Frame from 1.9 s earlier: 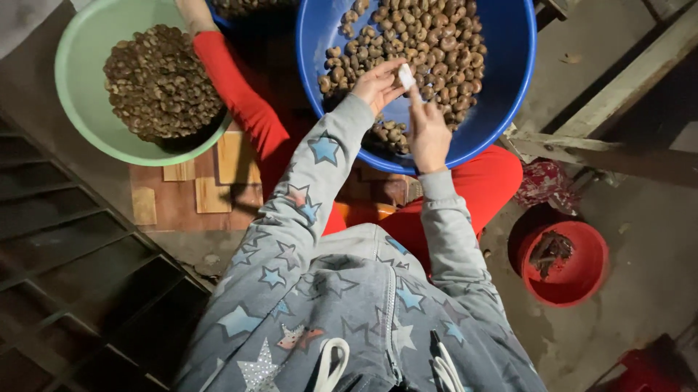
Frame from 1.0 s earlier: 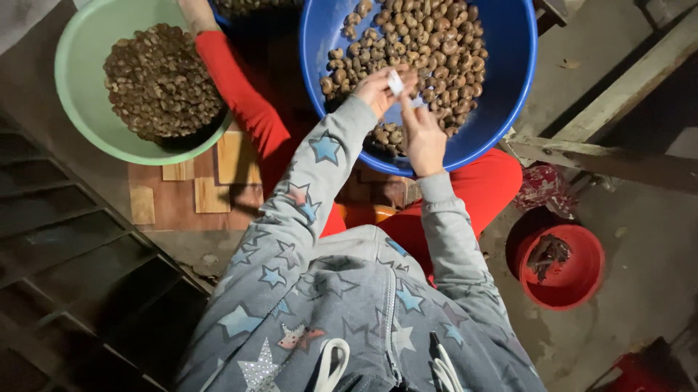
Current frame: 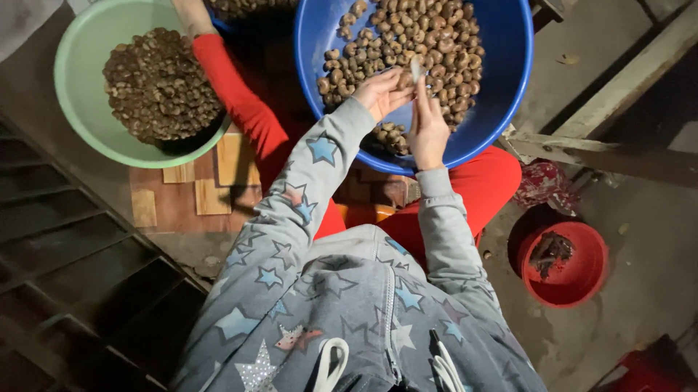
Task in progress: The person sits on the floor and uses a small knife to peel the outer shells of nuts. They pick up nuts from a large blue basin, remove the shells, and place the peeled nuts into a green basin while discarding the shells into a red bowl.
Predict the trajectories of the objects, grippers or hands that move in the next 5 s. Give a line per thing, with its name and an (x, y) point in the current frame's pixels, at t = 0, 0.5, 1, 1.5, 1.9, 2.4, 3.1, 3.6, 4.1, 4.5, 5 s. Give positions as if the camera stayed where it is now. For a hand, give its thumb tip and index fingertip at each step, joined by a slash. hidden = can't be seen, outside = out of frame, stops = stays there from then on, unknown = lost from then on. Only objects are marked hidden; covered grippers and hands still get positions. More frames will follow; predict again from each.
small knife with orange handle: (417, 82) (411, 87) (409, 103) (418, 110) (422, 109) (421, 107) (536, 221) (418, 92) (425, 92) (412, 88) (413, 85)
left hand: (397, 79)/(409, 68) (398, 78)/(408, 65) (400, 84)/(414, 68) (404, 84)/(413, 70) (400, 81)/(408, 74) (405, 80)/(410, 68) (402, 121)/(400, 117) (397, 78)/(398, 69) (404, 82)/(403, 71) (400, 80)/(400, 68) (404, 84)/(408, 68)
right hand: (414, 106)/(418, 81) (411, 108)/(416, 83) (408, 107)/(419, 78) (429, 102)/(423, 78) (427, 96)/(419, 82) (413, 103)/(421, 85) (522, 225)/(533, 213) (428, 86)/(419, 73) (432, 86)/(418, 81) (418, 90)/(415, 73) (415, 92)/(415, 74)

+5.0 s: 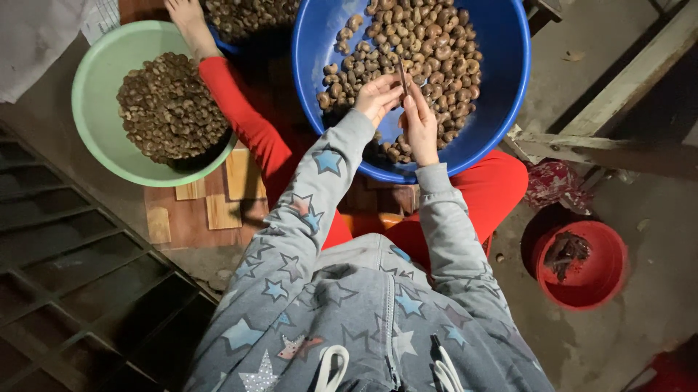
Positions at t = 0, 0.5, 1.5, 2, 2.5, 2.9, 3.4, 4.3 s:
small knife with orange handle: (406, 93) (410, 94) (419, 97) (416, 91) (532, 171) (502, 261) (450, 121) (425, 108)
small brown nut: hidden hidden hidden hidden hidden hidden (393, 85) (402, 97)
left hand: (399, 92)/(402, 75) (399, 94)/(393, 65) (395, 91)/(389, 62) (401, 90)/(400, 72) (389, 55)/(384, 65) (406, 86)/(409, 78) (402, 92)/(398, 79) (398, 101)/(399, 93)
right hand: (408, 99)/(408, 82) (418, 97)/(410, 85) (424, 93)/(411, 88) (414, 92)/(415, 83) (504, 172)/(513, 160) (498, 261)/(507, 260) (466, 119)/(443, 126) (426, 106)/(420, 94)

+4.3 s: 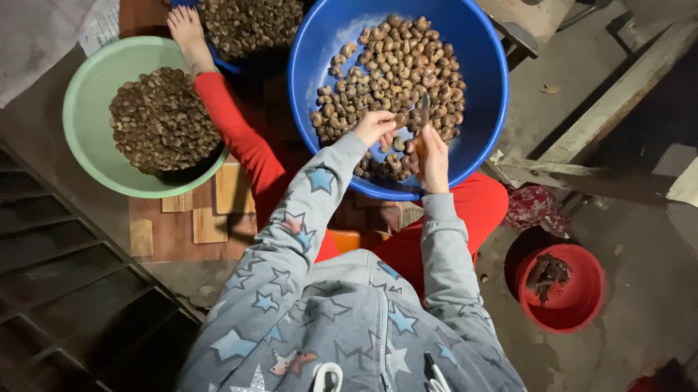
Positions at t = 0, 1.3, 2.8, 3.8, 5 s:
small knife with orange handle: (423, 131) (425, 134) (406, 140) (445, 132) (419, 134)
right hand: (425, 128)/(419, 118) (430, 125)/(421, 118) (412, 131)/(402, 118) (458, 128)/(441, 120) (423, 124)/(415, 111)

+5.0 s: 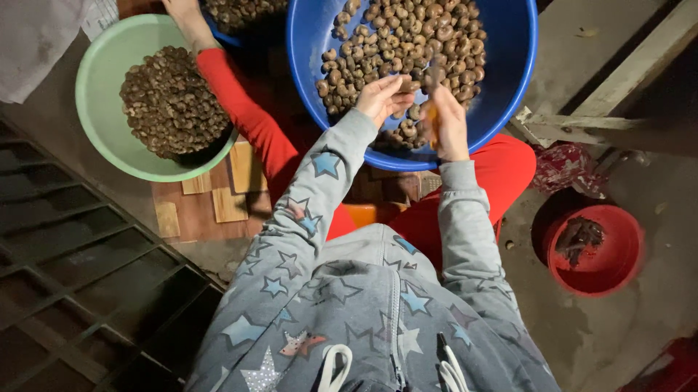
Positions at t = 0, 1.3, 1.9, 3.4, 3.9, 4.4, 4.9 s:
small knife with orange handle: (432, 106) (527, 250) (405, 96) (422, 99) (412, 104) (426, 97) (413, 106)
left hand: (400, 82)/(408, 77) (419, 120)/(422, 114) (398, 84)/(399, 73) (400, 84)/(404, 68) (398, 86)/(402, 68) (401, 90)/(402, 67) (397, 90)/(393, 56)
right hand: (436, 93)/(427, 79) (526, 243)/(527, 242) (413, 91)/(408, 77) (428, 87)/(418, 70) (415, 92)/(411, 73) (430, 87)/(419, 77) (420, 93)/(413, 77)

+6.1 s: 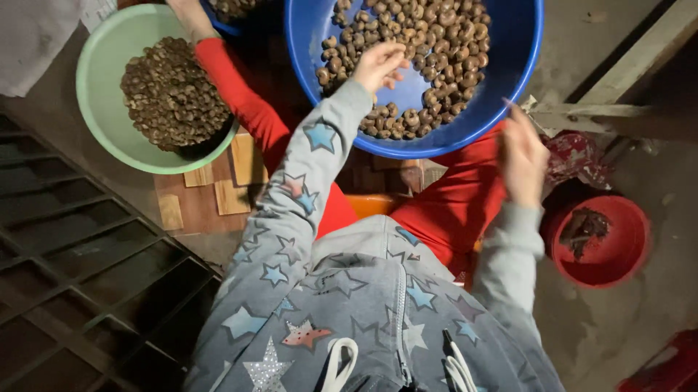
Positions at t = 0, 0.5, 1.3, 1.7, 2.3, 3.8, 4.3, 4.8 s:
small knife with orange handle: (510, 114) (426, 81) (412, 80) (411, 78) (401, 81) (454, 101) (423, 97) (430, 91)
small brown nut: (400, 53) (402, 63) (399, 63) (398, 65) (391, 71) hidden hidden hidden
left hand: (401, 54)/(406, 47) (396, 72)/(403, 52) (394, 67)/(399, 54) (396, 67)/(398, 59) (387, 59)/(396, 59) (401, 73)/(407, 56) (398, 80)/(403, 61) (398, 80)/(403, 60)
right hand: (512, 126)/(509, 106) (431, 68)/(422, 61) (415, 75)/(412, 55) (417, 74)/(410, 59) (407, 78)/(407, 54) (463, 87)/(457, 66) (429, 78)/(425, 58) (435, 78)/(426, 64)

